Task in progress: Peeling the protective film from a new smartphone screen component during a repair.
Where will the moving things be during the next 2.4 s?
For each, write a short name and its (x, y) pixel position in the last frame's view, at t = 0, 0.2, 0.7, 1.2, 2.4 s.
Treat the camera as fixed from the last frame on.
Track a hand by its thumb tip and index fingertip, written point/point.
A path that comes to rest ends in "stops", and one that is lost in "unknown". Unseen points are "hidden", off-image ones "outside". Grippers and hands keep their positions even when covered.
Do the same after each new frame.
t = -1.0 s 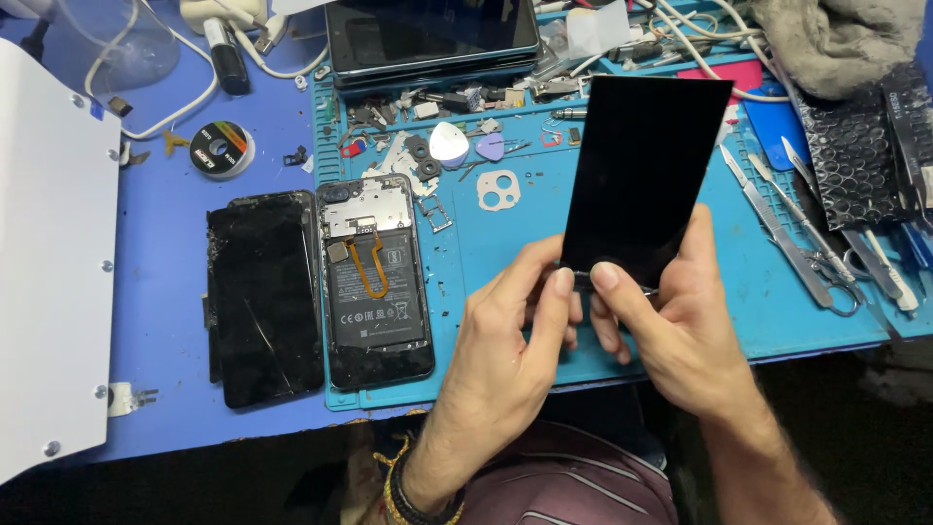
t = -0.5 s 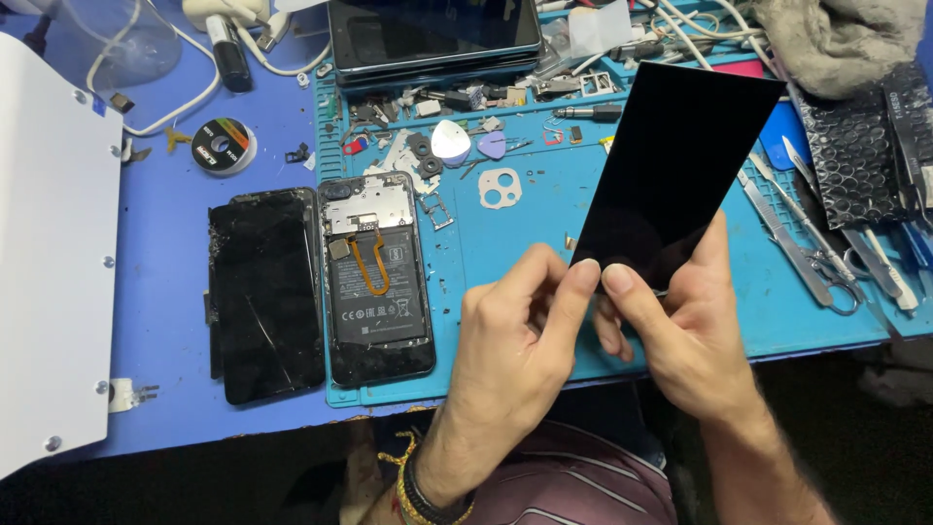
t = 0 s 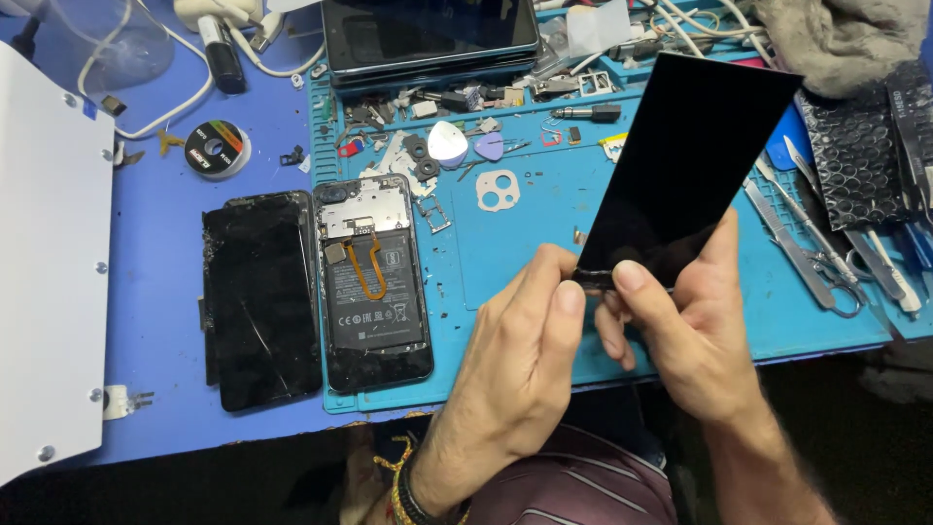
left hand: (571, 288)/(583, 300) (579, 276)/(558, 317) (592, 287)/(581, 330) (610, 302)/(587, 315) (586, 297)/(585, 308)
right hand: (622, 269)/(660, 206) (612, 274)/(652, 232) (616, 272)/(651, 233) (624, 266)/(658, 231) (603, 267)/(658, 228)

